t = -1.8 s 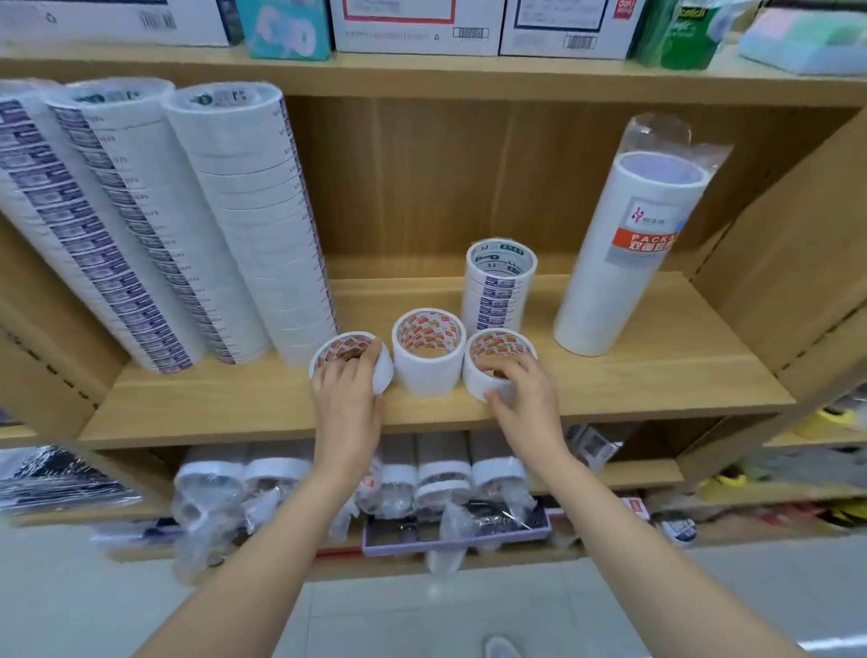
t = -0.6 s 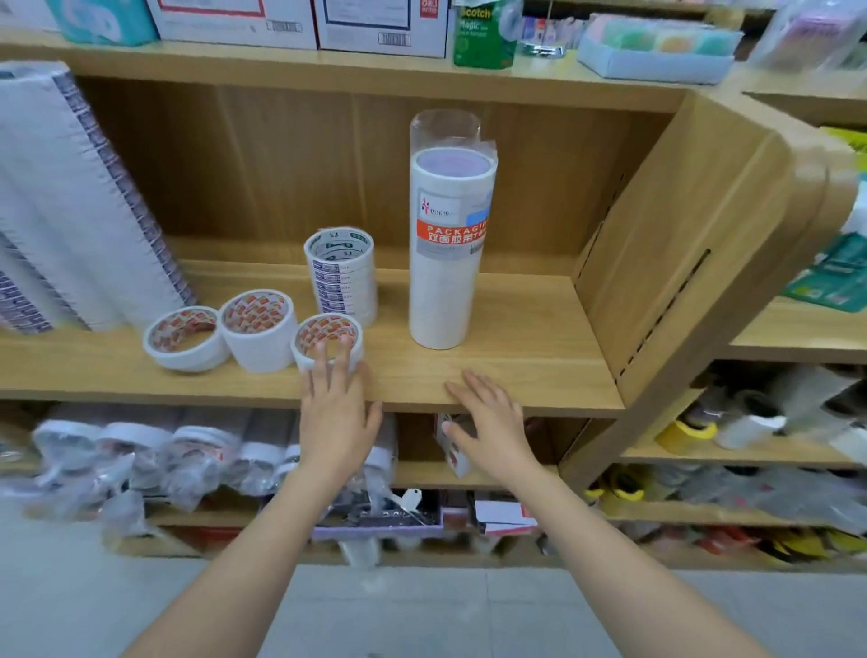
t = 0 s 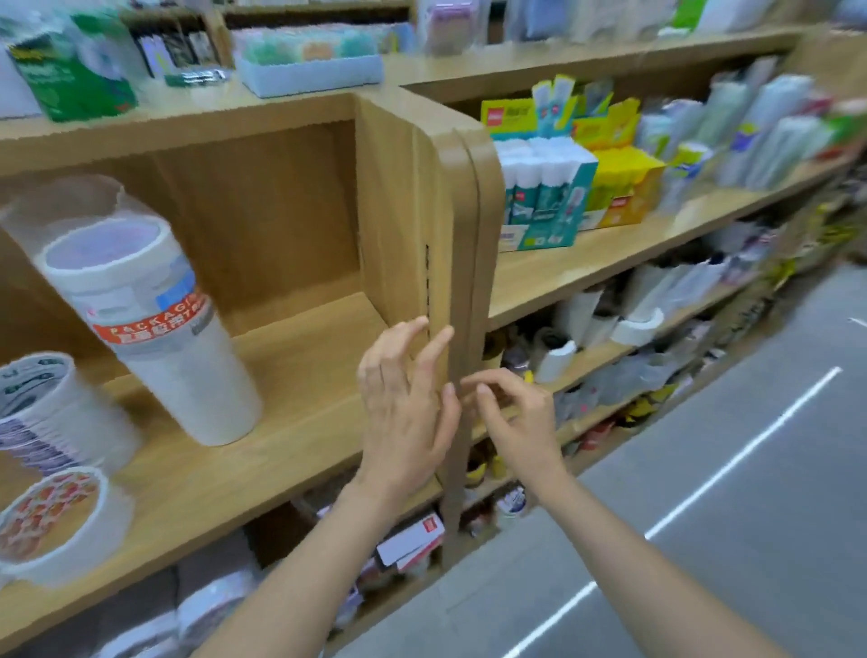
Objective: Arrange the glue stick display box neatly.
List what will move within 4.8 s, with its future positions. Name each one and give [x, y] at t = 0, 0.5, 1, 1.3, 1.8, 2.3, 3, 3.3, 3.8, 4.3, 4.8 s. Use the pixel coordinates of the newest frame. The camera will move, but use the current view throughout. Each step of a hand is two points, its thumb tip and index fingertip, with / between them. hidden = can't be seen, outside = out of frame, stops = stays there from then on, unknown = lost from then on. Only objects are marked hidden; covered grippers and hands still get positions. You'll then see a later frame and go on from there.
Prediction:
large teal glue stick box: [539, 186] [539, 186] [530, 187] [520, 189] [519, 193] [494, 208] stops
clear tape stack with yellow label: [653, 142] [653, 142] [653, 142] [653, 142] [653, 142] [653, 142] [653, 142] [650, 149] [675, 156] [691, 144] [679, 149]
left hand: [447, 381]/[442, 328] [588, 272]/[564, 224] [540, 232]/[480, 202] [544, 231]/[491, 202] [576, 239]/[534, 221] [676, 198]/[665, 150] [668, 191]/[660, 146] [656, 194]/[659, 145] [651, 198]/[656, 146] [710, 176]/[708, 124] [727, 177]/[663, 145]
right hand: [479, 382]/[462, 381] [618, 254]/[618, 214] [572, 218]/[579, 178] [572, 217]/[573, 182] [595, 215]/[584, 179] [677, 191]/[688, 138] [713, 150]/[737, 102] [661, 152]/[658, 120] [677, 152]/[686, 130] [702, 148]/[699, 110] [746, 152]/[798, 87]

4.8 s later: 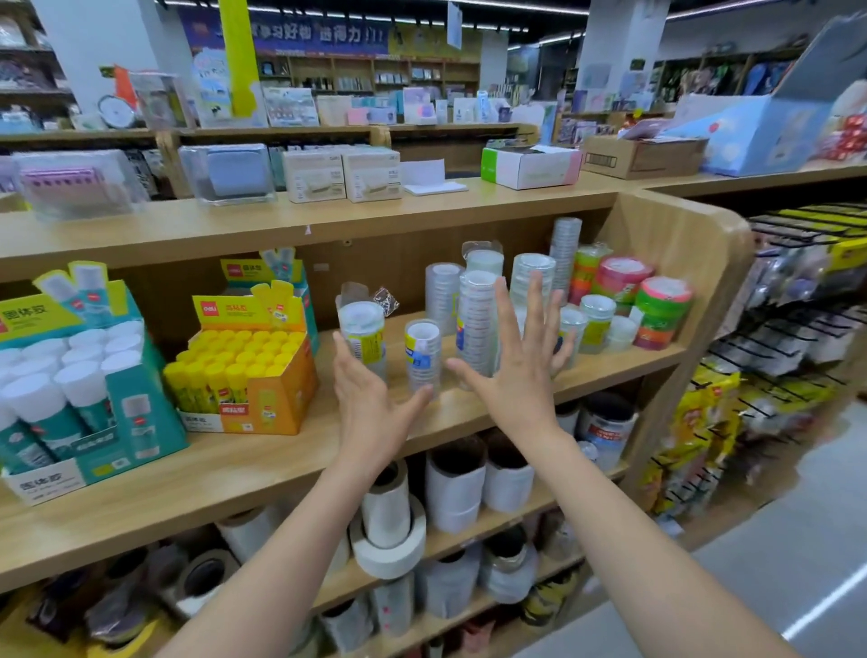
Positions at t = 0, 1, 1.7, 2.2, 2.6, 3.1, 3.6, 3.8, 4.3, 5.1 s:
yellow glue stick box: [244, 372] [244, 372] [244, 372] [244, 372] [244, 372] [244, 372] [244, 372] [244, 372] [254, 363] [373, 357]
clear tape stack with yellow label: [363, 341] [440, 319] [461, 310] [469, 300] [475, 292] [476, 293] [476, 301] stops
small clear tape stack with blue label: [423, 357] [479, 342] [497, 341] [501, 327] stops
wide clear tape stack: [524, 347] [527, 338] [535, 339] [544, 324] stops
tall clear tape stack: [477, 323] [492, 305] [500, 297] [506, 283] [511, 276] stops
left hand: [433, 383]/[337, 335] [501, 365]/[415, 317] [531, 372]/[434, 308] [529, 359]/[444, 293] [529, 351]/[450, 286] [522, 350]/[449, 291] [502, 351]/[446, 300] [434, 354]/[407, 320] [268, 412]/[218, 360] [347, 399]/[309, 341]
right hand: [447, 355]/[504, 280] [500, 354]/[543, 292] [517, 366]/[565, 302] [526, 348]/[575, 290] [528, 340]/[577, 285] [537, 343]/[585, 285] [548, 315]/[576, 271] [472, 342]/[479, 299] [266, 409]/[276, 340] [397, 383]/[396, 335]

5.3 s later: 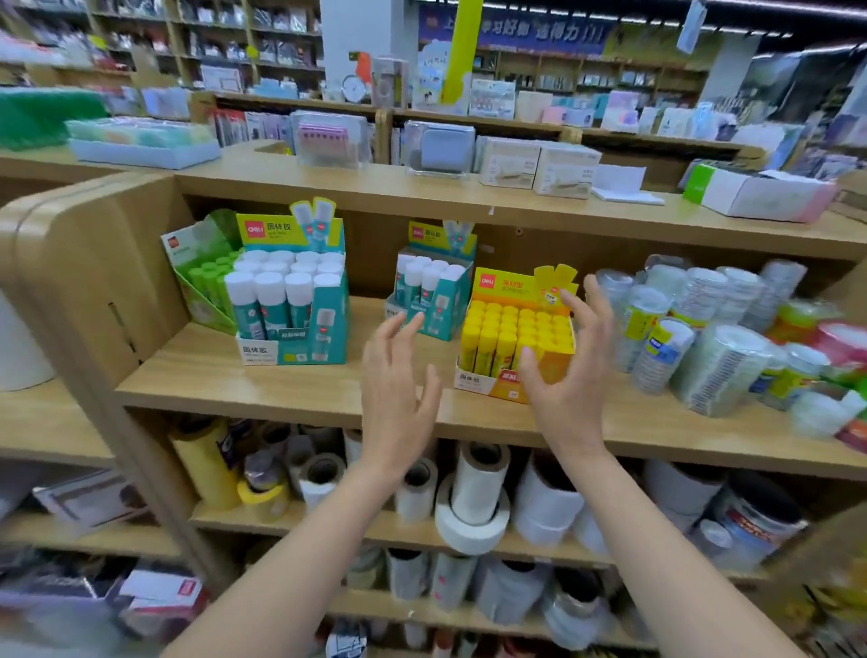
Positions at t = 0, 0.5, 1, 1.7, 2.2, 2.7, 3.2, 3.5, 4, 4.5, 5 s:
large teal glue stick box: [290, 298] [295, 297] [371, 306] [376, 297] [376, 297] [376, 297] [376, 297] [376, 297] [376, 297] [376, 297] [366, 296]
green glue stick box: [203, 277] [203, 277] [203, 277] [220, 275] [201, 323] [232, 327] [237, 296] [243, 289] [236, 282] stops
left hand: [431, 360]/[414, 312] [275, 344]/[235, 302] [293, 343]/[297, 303] [234, 311]/[230, 279] [200, 349]/[183, 334] [183, 356]/[169, 309] [201, 347]/[185, 297] [210, 336]/[189, 292] [214, 329]/[202, 285] [219, 325]/[211, 282] [343, 336]/[317, 266]
right hand: [525, 343]/[558, 294] [301, 319]/[353, 265] [376, 317]/[416, 280] [315, 316]/[328, 265] [237, 332]/[240, 274] [248, 372]/[244, 309] [252, 337]/[249, 271] [260, 331]/[258, 271] [249, 326]/[255, 261] [239, 322]/[250, 263] [373, 321]/[393, 276]

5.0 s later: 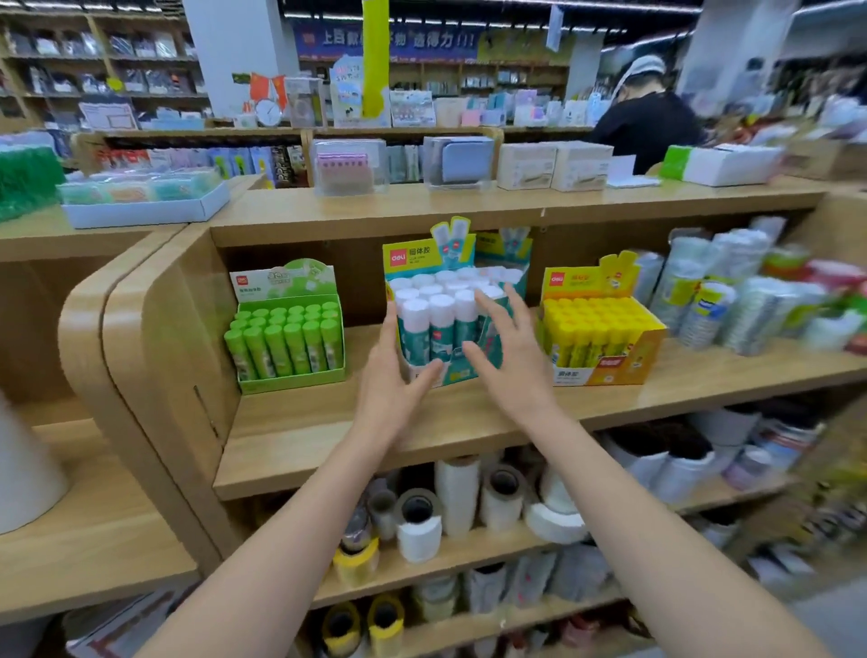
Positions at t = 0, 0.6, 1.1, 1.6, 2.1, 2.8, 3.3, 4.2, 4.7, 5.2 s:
large teal glue stick box: [443, 317] [482, 326] [507, 325] [513, 313] [513, 313] [513, 313] [513, 313] [513, 313] [499, 311] [542, 315]
yellow glue stick box: [597, 331] [587, 329] [604, 338] [616, 351] [560, 396] [407, 370] [399, 338] [389, 319] stops
left hand: [444, 362]/[395, 298] [491, 377]/[433, 307] [516, 369]/[449, 311] [565, 382]/[511, 339] [577, 453]/[523, 411] [389, 427]/[351, 372] [370, 389]/[340, 340] [350, 370]/[330, 311] [436, 366]/[418, 304] [560, 336]/[531, 281]
right hand: [469, 340]/[478, 292] [597, 339]/[614, 283] [608, 364]/[634, 318] [650, 384]/[661, 335] [605, 444]/[612, 379] [419, 406]/[440, 347] [405, 387]/[416, 320] [397, 349]/[405, 298] [529, 325]/[529, 292] [599, 312]/[586, 291]

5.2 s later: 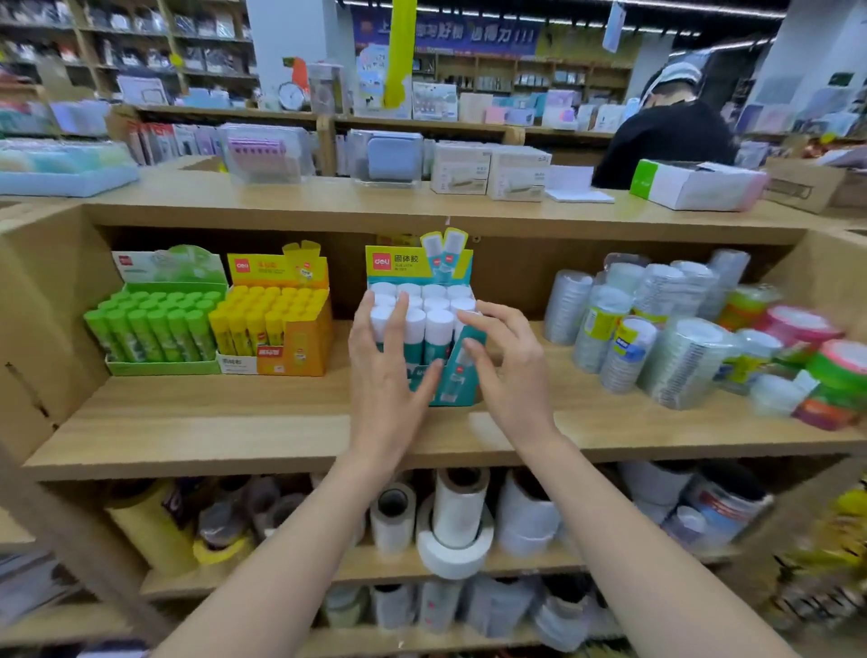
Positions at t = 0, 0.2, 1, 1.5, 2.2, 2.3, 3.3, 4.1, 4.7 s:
large teal glue stick box: [423, 332] [478, 335] [544, 334] [544, 334] [544, 334] [544, 334] [538, 330] [454, 316] [454, 315]
small teal glue stick box: hidden [394, 295] [394, 295] [384, 297] [360, 318] stops
left hand: [435, 358]/[401, 295] [494, 363]/[464, 301] [333, 342]/[318, 295] [324, 341]/[311, 301] [320, 349]/[305, 295] [320, 351]/[307, 296] [518, 373]/[529, 306] [410, 351]/[394, 291] [392, 355]/[389, 304]
right hand: [477, 338]/[465, 313] [535, 339]/[525, 315] [389, 311]/[397, 271] [402, 308]/[397, 283] [384, 331]/[378, 298] [385, 331]/[378, 298] [561, 373]/[573, 317] [477, 346]/[486, 300] [474, 344]/[486, 298]

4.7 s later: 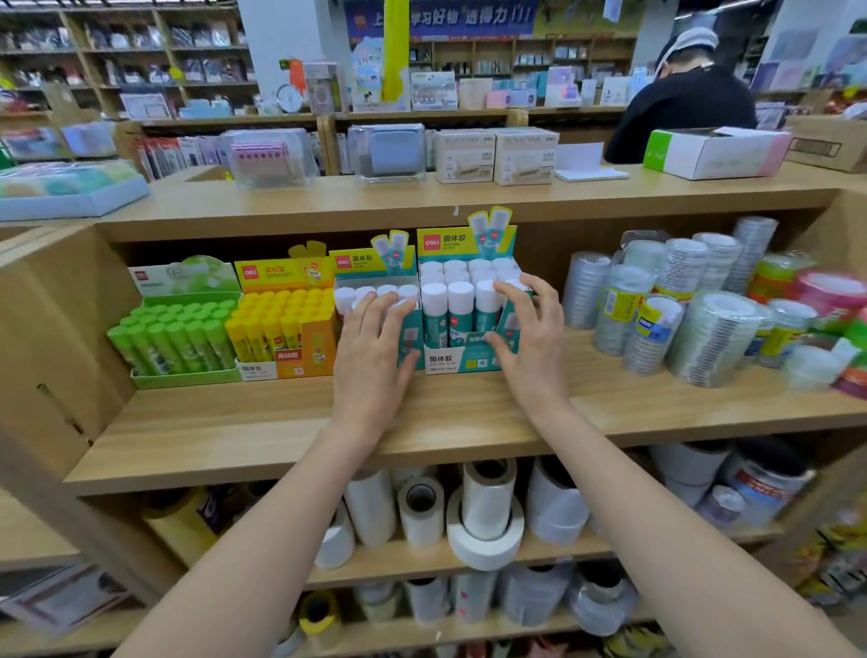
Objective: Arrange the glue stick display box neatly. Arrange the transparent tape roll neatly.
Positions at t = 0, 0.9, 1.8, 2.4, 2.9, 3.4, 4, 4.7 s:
left hand: [410, 352]/[403, 301] [400, 345]/[403, 298] [319, 338]/[326, 305] [302, 325]/[300, 301] [210, 342]/[212, 311] [245, 331]/[240, 292] [440, 301]/[450, 277] [518, 297]/[521, 260]
right hand: [492, 334]/[501, 287] [462, 351]/[495, 275] [388, 335]/[380, 294] [353, 324]/[360, 282] [269, 337]/[262, 292] [300, 305]/[300, 264] [486, 316]/[486, 268] [562, 290]/[564, 248]

